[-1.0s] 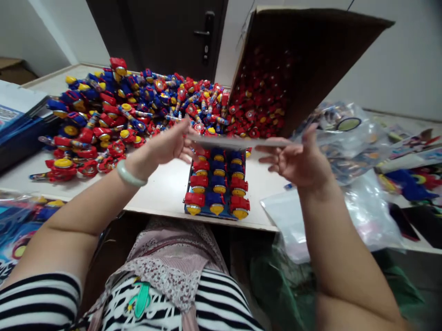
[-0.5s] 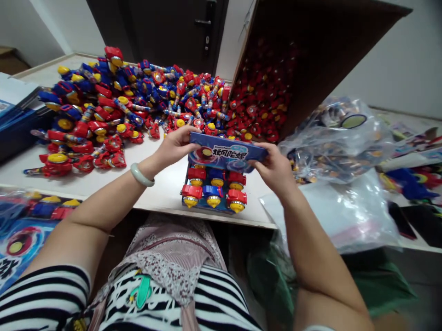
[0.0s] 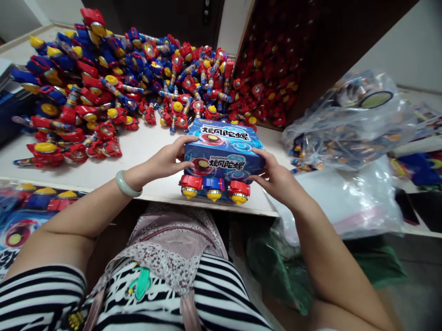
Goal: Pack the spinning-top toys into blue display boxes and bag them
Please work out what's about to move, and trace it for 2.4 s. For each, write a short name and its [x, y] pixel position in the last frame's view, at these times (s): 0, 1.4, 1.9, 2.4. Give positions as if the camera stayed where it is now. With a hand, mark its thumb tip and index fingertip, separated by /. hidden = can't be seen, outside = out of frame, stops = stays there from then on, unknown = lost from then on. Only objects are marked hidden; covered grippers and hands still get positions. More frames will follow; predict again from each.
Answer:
blue display box of spinning tops: [217, 177] [219, 170] [203, 164] [186, 158]
blue printed display card: [222, 143] [225, 147] [200, 149] [175, 150]
left hand: [194, 163]/[198, 139] [183, 120]/[187, 119] unknown
right hand: [249, 176]/[250, 148] [241, 203]/[243, 192] unknown

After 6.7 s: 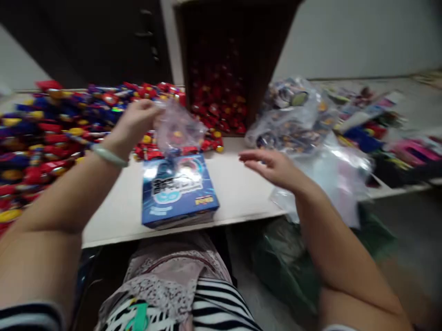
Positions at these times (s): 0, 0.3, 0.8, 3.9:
clear plastic bag: [178, 129] [167, 109] [151, 80] [176, 140]
left hand: [173, 108]/[170, 112] [165, 85]/[162, 87] [76, 79]/[75, 95] unknown
right hand: [242, 159]/[235, 153] [162, 127]/[164, 95] [198, 57]/[208, 73] [204, 165]/[206, 163]

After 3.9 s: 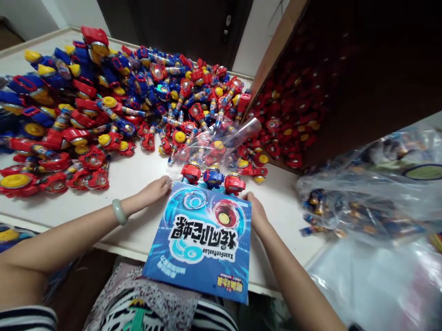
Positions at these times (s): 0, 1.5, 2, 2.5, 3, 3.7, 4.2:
clear plastic bag: [214, 152] [218, 150] [220, 150] [222, 157] [221, 161] [219, 164] [218, 169]
right hand: [236, 198]/[238, 195] [247, 184]/[250, 177] [244, 182]/[242, 176] [252, 202]/[248, 197] [248, 202]/[244, 201] [253, 215]/[256, 211] [244, 231]/[240, 229]

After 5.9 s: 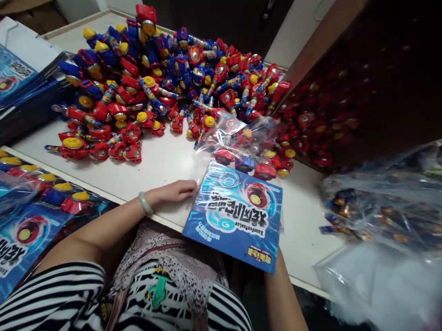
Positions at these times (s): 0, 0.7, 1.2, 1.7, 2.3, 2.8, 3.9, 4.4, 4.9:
clear plastic bag: [238, 161] [226, 211] [223, 218] [220, 225] [216, 227] [215, 244] [187, 268] [197, 240] [202, 225]

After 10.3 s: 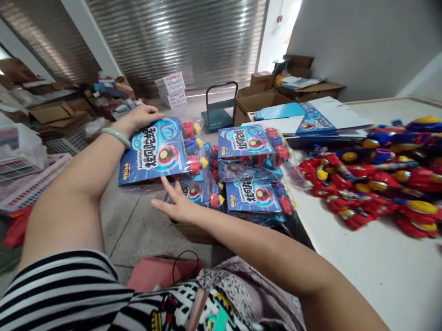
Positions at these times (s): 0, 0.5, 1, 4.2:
blue display box of spinning tops: [166, 158] [196, 154] hidden hidden
blue printed display card: [153, 151] [187, 148] hidden hidden
clear plastic bag: [167, 158] [196, 154] hidden hidden
right hand: [144, 203]/[161, 174] [177, 182]/[184, 163] [201, 190]/[197, 179] unknown

